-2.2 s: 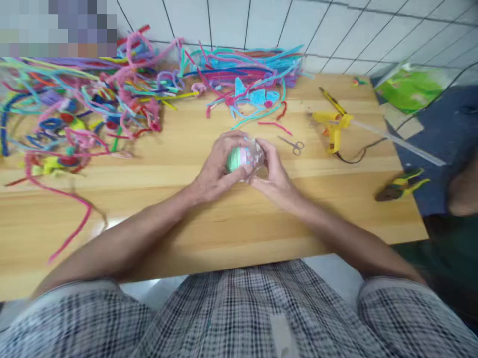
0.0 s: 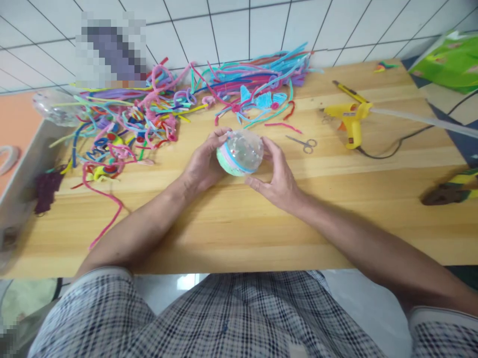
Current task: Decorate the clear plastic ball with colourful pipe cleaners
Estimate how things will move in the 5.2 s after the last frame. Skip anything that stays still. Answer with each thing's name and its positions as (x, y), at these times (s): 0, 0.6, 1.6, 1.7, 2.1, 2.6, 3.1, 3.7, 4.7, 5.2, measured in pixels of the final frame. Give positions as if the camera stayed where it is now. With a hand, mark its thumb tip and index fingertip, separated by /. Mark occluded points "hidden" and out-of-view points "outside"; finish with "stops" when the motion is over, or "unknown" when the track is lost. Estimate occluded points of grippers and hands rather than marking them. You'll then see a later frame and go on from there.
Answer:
clear plastic ball wrapped with pastel pipe cleaners: (240, 153) (242, 154) (238, 150) (238, 151) (241, 155) (246, 162) (247, 165) stops
left hand: (228, 135)/(230, 136) (229, 136)/(235, 137) (226, 131)/(236, 136) (225, 131)/(233, 136) (236, 140)/(234, 135) (250, 176)/(249, 151) (252, 181)/(254, 157) stops
right hand: (242, 185)/(258, 137) (249, 175)/(259, 137) (251, 167)/(250, 141) (249, 169)/(251, 139) (243, 180)/(254, 137) (242, 184)/(253, 140) (243, 188)/(249, 142) (241, 188)/(243, 146) stops

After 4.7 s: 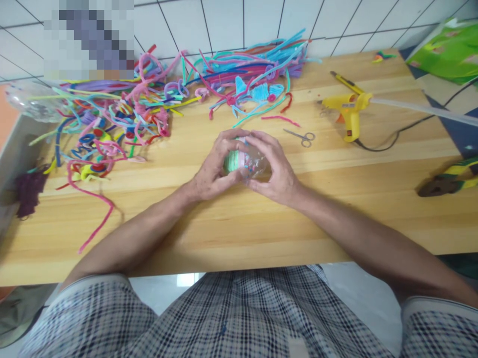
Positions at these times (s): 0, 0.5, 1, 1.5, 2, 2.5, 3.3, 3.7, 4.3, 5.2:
clear plastic ball wrapped with pastel pipe cleaners: (244, 161) (244, 161) (244, 162) (243, 162) (245, 161) (242, 157) (244, 158) (245, 156) (227, 153) (225, 156)
left hand: (246, 177)/(249, 150) (249, 174)/(250, 152) (249, 173)/(249, 153) (248, 176)/(250, 150) (248, 179)/(250, 152) (245, 172)/(246, 148) (251, 178)/(246, 148) (254, 192)/(243, 133) (209, 130)/(221, 126) (203, 118)/(213, 124)
right hand: (238, 184)/(239, 141) (237, 184)/(239, 141) (237, 184)/(239, 140) (239, 181)/(241, 140) (241, 183)/(243, 139) (245, 183)/(254, 132) (243, 181)/(253, 134) (240, 184)/(252, 134) (258, 169)/(264, 133) (258, 162)/(262, 136)

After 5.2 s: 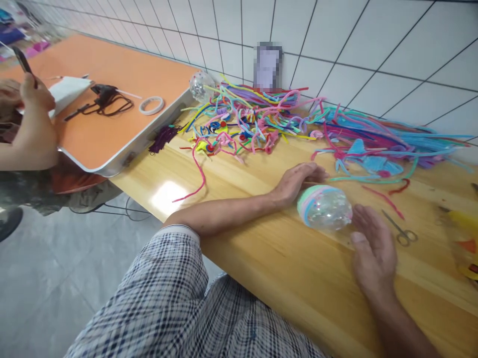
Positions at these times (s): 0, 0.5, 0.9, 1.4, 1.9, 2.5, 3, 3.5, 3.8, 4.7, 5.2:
short light blue pipe cleaner: hidden hidden hidden hidden (214, 69) (399, 120) (398, 183) (407, 188) outside (403, 257) (408, 256)
left hand: (318, 163)/(323, 171) (327, 156)/(332, 163) (237, 96)/(241, 105) (212, 137)/(208, 135) (222, 72)/(212, 78) (415, 127)/(375, 134) outside/(411, 175) outside/(444, 181) outside (432, 275)/(385, 271) (427, 280)/(390, 269)
right hand: (346, 229)/(363, 208) (348, 228)/(358, 209) (346, 227)/(351, 209) (344, 226)/(348, 210) (340, 227)/(346, 209) (378, 237)/(403, 214) (380, 218)/(369, 221) (373, 218)/(376, 209) (433, 260)/(428, 233) (396, 252)/(387, 246) (414, 254)/(401, 249)

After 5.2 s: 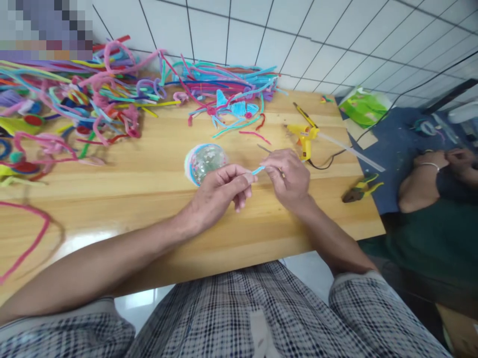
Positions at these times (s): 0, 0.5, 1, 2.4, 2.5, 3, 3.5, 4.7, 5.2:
clear plastic ball wrapped with pastel pipe cleaners: (206, 165) (206, 165) (206, 165) (236, 166) (236, 167) (232, 171) (233, 170) (231, 167) (232, 166)
short light blue pipe cleaner: (259, 170) (261, 172) (280, 151) (270, 131) (267, 129) (250, 133) (244, 128) (255, 125) (258, 132)
left hand: (265, 180)/(253, 186) (261, 167)/(258, 183) (269, 183)/(259, 189) (245, 183)/(234, 148) (246, 186)/(234, 150) (244, 193)/(235, 152) (245, 194)/(236, 153) (235, 181)/(234, 152) (235, 180)/(234, 152)
right hand: (265, 166)/(258, 167) (266, 168)/(257, 167) (266, 185)/(266, 177) (254, 155)/(253, 151) (250, 154)/(249, 153) (232, 159)/(239, 161) (240, 159)/(238, 161) (242, 154)/(240, 157) (244, 152)/(241, 135)

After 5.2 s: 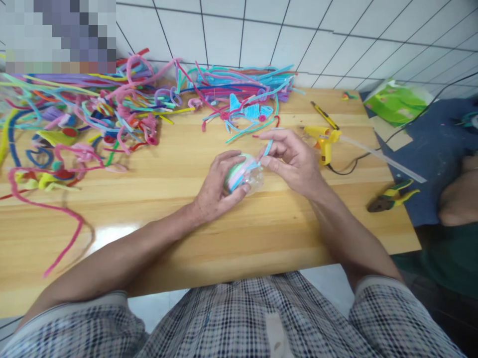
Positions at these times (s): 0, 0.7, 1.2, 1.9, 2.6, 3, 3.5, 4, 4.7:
short light blue pipe cleaner: (272, 139) (263, 150) (258, 145) (249, 171) (272, 128) (260, 143) (254, 142) stops
left hand: (247, 188)/(246, 160) (245, 187)/(241, 153) (243, 181)/(239, 151) (246, 183)/(247, 181) (213, 111)/(216, 107) (207, 91)/(206, 102) (205, 79)/(208, 96) (217, 104)/(216, 103) (218, 111)/(220, 110)
right hand: (257, 161)/(254, 142) (265, 148)/(266, 153) (271, 144)/(271, 148) (260, 173)/(253, 175) (267, 133)/(266, 134) (265, 138)/(261, 139) (258, 134)/(254, 130) (246, 123)/(239, 113) (248, 117)/(242, 117)

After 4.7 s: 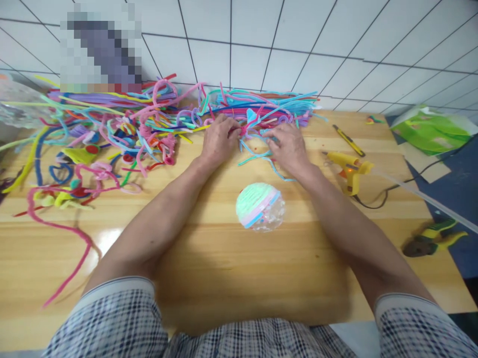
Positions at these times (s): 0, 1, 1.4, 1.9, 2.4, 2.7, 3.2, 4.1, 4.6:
short light blue pipe cleaner: (275, 172) (275, 172) (275, 172) (275, 172) (285, 180) (281, 175) (382, 171) (314, 288) (308, 306)
long looped light blue pipe cleaner: (248, 147) (254, 150) (267, 122) (268, 121) (259, 136) stops
left hand: (236, 132)/(238, 131) (244, 128)/(243, 128) (241, 123)/(240, 129) (247, 131)/(246, 127) stops
right hand: (267, 139)/(261, 138) (270, 144)/(269, 147) (280, 133)/(283, 133) (281, 131)/(283, 129) (298, 164)/(303, 169) (288, 179)/(285, 180) (348, 197)/(346, 205) (302, 284)/(302, 297) (330, 255)/(329, 260)

